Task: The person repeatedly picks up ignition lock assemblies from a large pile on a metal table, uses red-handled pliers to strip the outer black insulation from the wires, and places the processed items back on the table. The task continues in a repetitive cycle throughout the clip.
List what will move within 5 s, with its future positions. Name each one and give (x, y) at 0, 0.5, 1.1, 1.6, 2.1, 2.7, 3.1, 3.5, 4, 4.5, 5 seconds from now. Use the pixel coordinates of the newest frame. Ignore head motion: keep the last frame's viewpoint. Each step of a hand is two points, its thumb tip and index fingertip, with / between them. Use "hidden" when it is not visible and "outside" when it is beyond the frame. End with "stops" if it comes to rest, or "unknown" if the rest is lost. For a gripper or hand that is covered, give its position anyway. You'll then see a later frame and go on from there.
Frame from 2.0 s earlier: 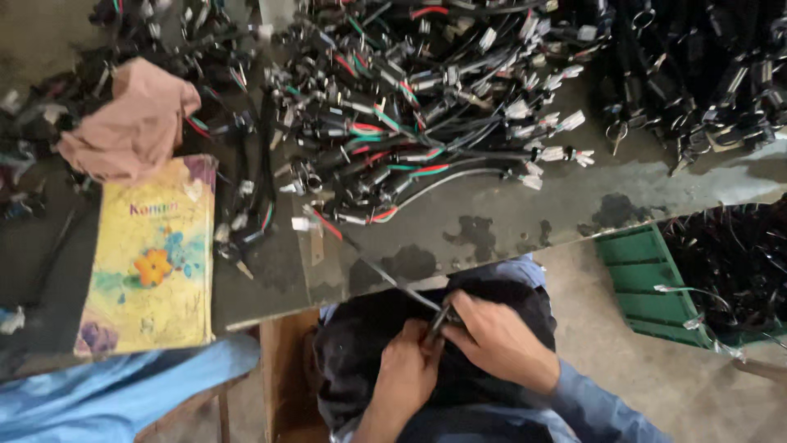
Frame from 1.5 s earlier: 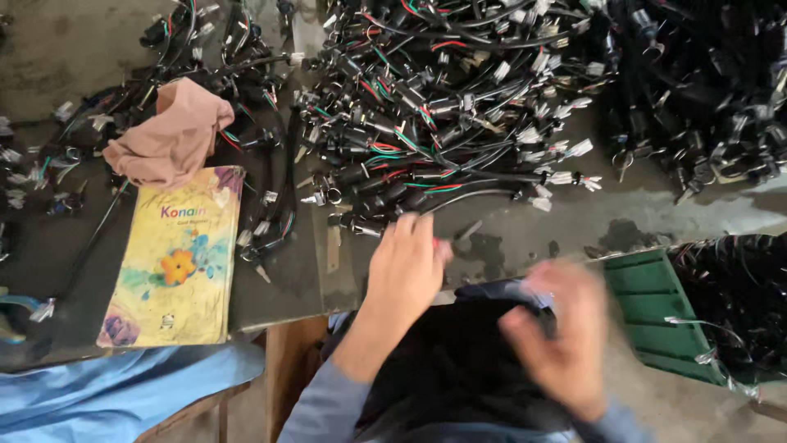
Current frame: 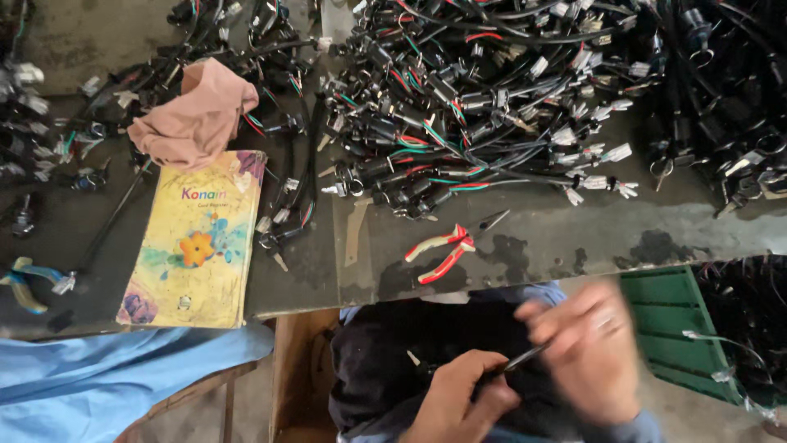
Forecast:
red-handled needle-nose pliers: (456, 241) (456, 241) (456, 241) (456, 241) (456, 241) (456, 241) (456, 241) (456, 241) (451, 369) (450, 348) (446, 361)
black ignition lock with cable: (510, 364) (496, 355) (408, 314) (395, 311) (421, 307) (390, 332) (398, 291) (460, 280) (471, 277) (409, 293) (406, 288)
left hand: (503, 385)/(498, 371) (487, 374)/(479, 373) (405, 332)/(431, 342) (394, 311)/(416, 325) (448, 338)/(437, 312) (464, 352)/(462, 331) (463, 367)/(469, 347) (488, 359)/(470, 296) (471, 380)/(459, 365) (460, 370)/(451, 352) (454, 366)/(442, 359)
right hand: (575, 327)/(558, 316) (547, 311)/(526, 323) (450, 367)/(451, 340) (447, 364)/(451, 336) (456, 355)/(456, 325) (461, 357)/(465, 336) (476, 361)/(474, 343) (518, 367)/(504, 354) (496, 341)/(489, 317) (475, 351)/(468, 313) (472, 338)/(470, 317)

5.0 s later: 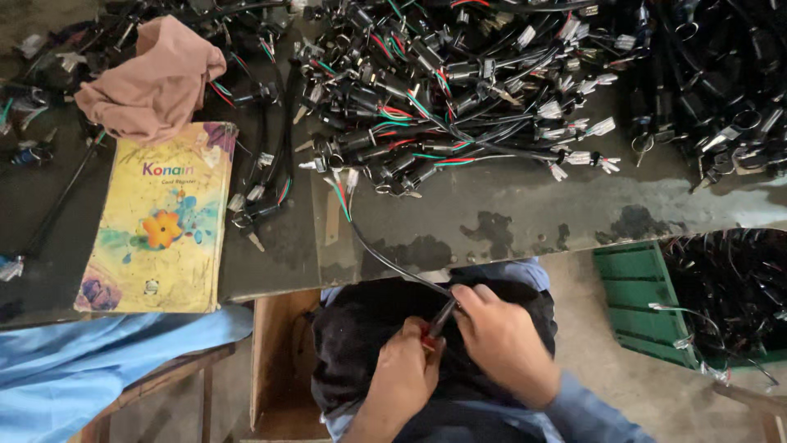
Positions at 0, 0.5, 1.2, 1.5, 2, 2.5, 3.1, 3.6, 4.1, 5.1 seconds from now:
red-handled needle-nose pliers: (430, 336) (433, 326) (432, 339) (412, 281) (433, 212) (428, 206) (431, 213) stops
black ignition lock with cable: (387, 263) (387, 263) (382, 285) hidden hidden hidden hidden hidden hidden hidden
black ignition lock with cable: hidden hidden hidden hidden hidden outside (472, 290) (491, 297) (391, 290) (389, 269)
left hand: (437, 340)/(425, 334) (448, 329)/(436, 317) (440, 337)/(427, 328) (423, 287)/(407, 268) (450, 227)/(425, 193) (447, 221)/(422, 190) (459, 315)/(465, 311) (464, 334)/(462, 312) (385, 318)/(414, 323) (421, 301)/(411, 274)
right hand: (456, 313)/(454, 292) (453, 315)/(459, 294) (449, 330)/(455, 309) (637, 221)/(671, 204) (503, 198)/(507, 188) (598, 29)/(597, 12) (535, 282)/(575, 260) (524, 263)/(505, 278) (431, 348)/(430, 321) (430, 321)/(429, 298)

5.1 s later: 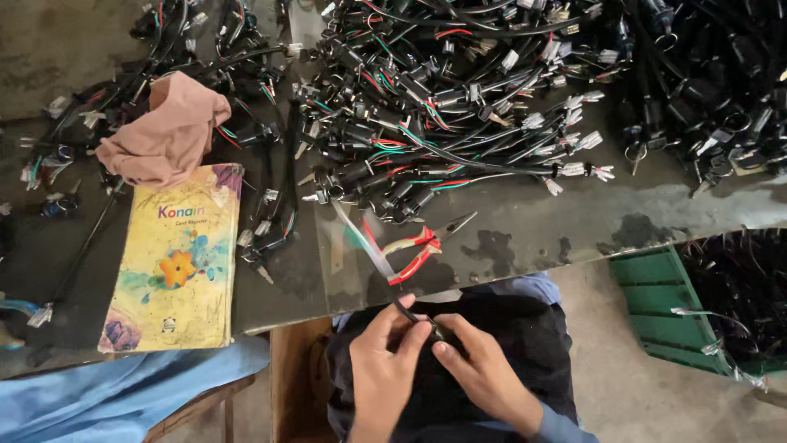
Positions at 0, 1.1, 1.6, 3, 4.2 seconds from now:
red-handled needle-nose pliers: (423, 244) (423, 244) (432, 245) (443, 359) (433, 331)
black ignition lock with cable: (393, 295) (386, 287) (450, 250) (406, 277) hidden
left hand: (426, 326)/(415, 300) (436, 354)/(440, 339) (443, 276)/(420, 233) (454, 368)/(440, 358) (445, 335)/(431, 318)
right hand: (437, 346)/(435, 322) (451, 354)/(452, 346) (480, 324)/(481, 294) (471, 338)/(467, 304) (620, 255)/(639, 238)

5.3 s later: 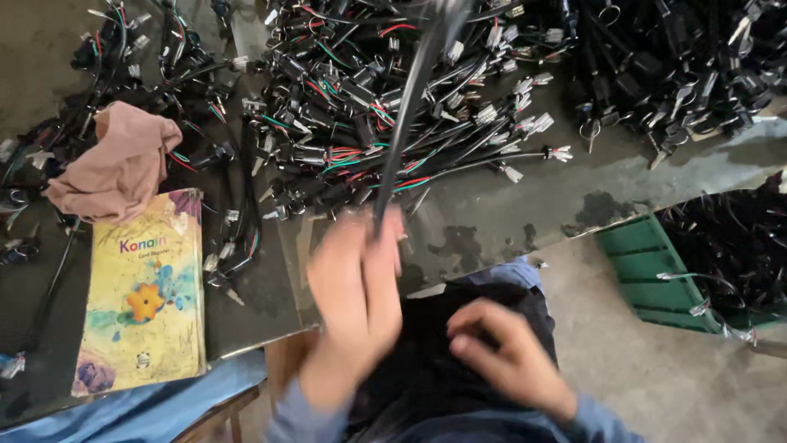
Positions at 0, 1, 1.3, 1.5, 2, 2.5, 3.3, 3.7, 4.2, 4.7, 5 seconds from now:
red-handled needle-nose pliers: hidden (357, 243) (357, 243) (357, 243) (357, 243) (357, 243) (357, 243) (357, 243) (357, 243) (396, 290) (427, 362)
black ignition lock with cable: (393, 166) (325, 340) (352, 314) (387, 339) (314, 338) (353, 303) (361, 300) (359, 359) (357, 369) (445, 244) (397, 291)
left hand: (386, 248)/(394, 238) (334, 360)/(369, 364) (370, 349)/(395, 347) (395, 357)/(415, 359) (328, 366)/(361, 372) (391, 339)/(364, 307) (420, 355)/(406, 330) (429, 368)/(429, 358) (441, 376)/(439, 367) (411, 300)/(395, 290) (444, 376)/(434, 352)
right hand: (456, 339)/(453, 325) (421, 370)/(421, 357) (420, 367)/(420, 331) (417, 382)/(411, 359) (421, 389)/(409, 362) (425, 366)/(424, 338) (429, 368)/(420, 342) (434, 378)/(444, 360) (446, 377)/(434, 368) (475, 325)/(471, 302) (463, 358)/(448, 327)

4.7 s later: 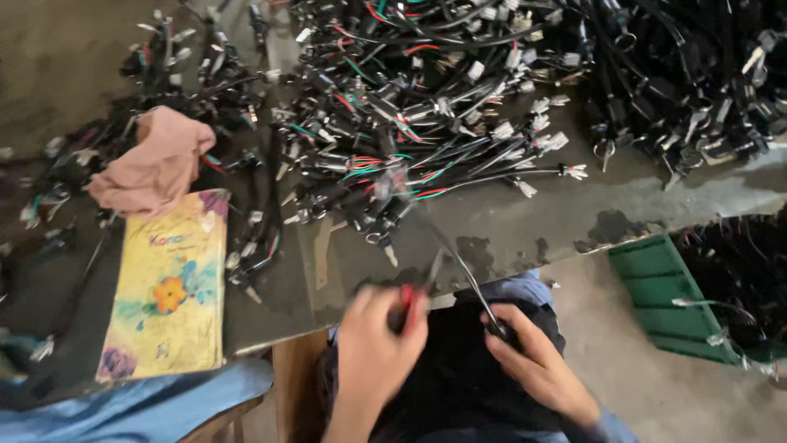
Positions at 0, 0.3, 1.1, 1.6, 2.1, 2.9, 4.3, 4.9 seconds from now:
red-handled needle-nose pliers: (409, 303) (438, 377) (425, 376) (434, 368) (430, 358) hidden (408, 270) (408, 270)
black ignition lock with cable: (457, 261) (410, 305) (393, 306) (395, 300) (401, 320) hidden hidden hidden
black ignition lock with cable: (471, 182) (471, 182) (471, 182) (471, 182) (471, 182) (458, 201) (482, 365) (347, 375)
left hand: (422, 315)/(407, 304) (454, 393)/(444, 368) (439, 382)/(428, 375) (451, 369)/(440, 357) (445, 370)/(434, 351) (416, 237)/(402, 211) (467, 392)/(465, 378) (362, 390)/(390, 390)
right hand: (485, 342)/(482, 319) (473, 374)/(459, 343) (451, 360)/(442, 336) (453, 356)/(458, 327) (454, 371)/(456, 343) (437, 401)/(437, 390) (505, 340)/(474, 338) (431, 413)/(433, 395)

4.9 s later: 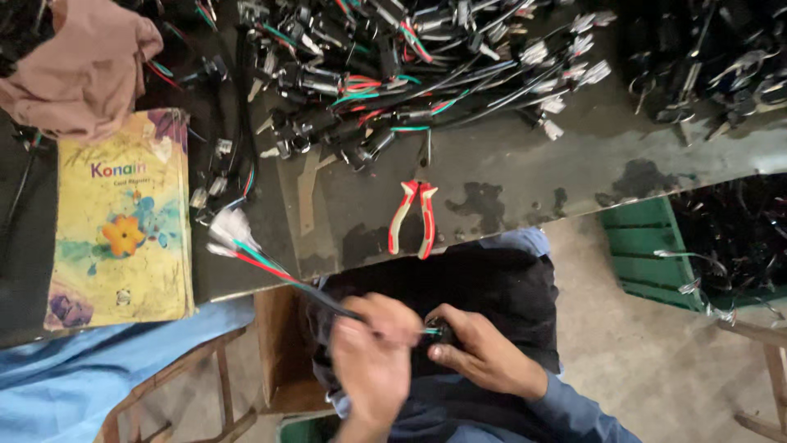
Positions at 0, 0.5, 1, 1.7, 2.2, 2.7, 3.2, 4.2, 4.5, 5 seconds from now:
red-handled needle-nose pliers: (417, 197) (417, 197) (417, 197) (417, 197) (417, 197) (417, 197) (417, 197) (421, 312) (357, 218) (368, 211)
black ignition lock with cable: (338, 309) (386, 323) (341, 309) (358, 280) (383, 283) (369, 292) (457, 194) (457, 237) (442, 175) (416, 174)
left hand: (357, 329)/(388, 330) (430, 333)/(431, 322) (369, 322)/(393, 324) (419, 326)/(403, 299) (440, 335)/(421, 301) (438, 347)/(442, 327) (456, 240)/(411, 178) (432, 318)/(422, 301) (368, 224)/(353, 209) (370, 218)/(356, 194)
right hand: (425, 351)/(427, 332) (444, 340)/(429, 318) (430, 351)/(421, 335) (431, 345)/(429, 312) (438, 337)/(441, 305) (450, 346)/(451, 334) (485, 292)/(492, 265) (492, 302)/(480, 265) (484, 222)/(493, 194) (470, 215)/(477, 177)

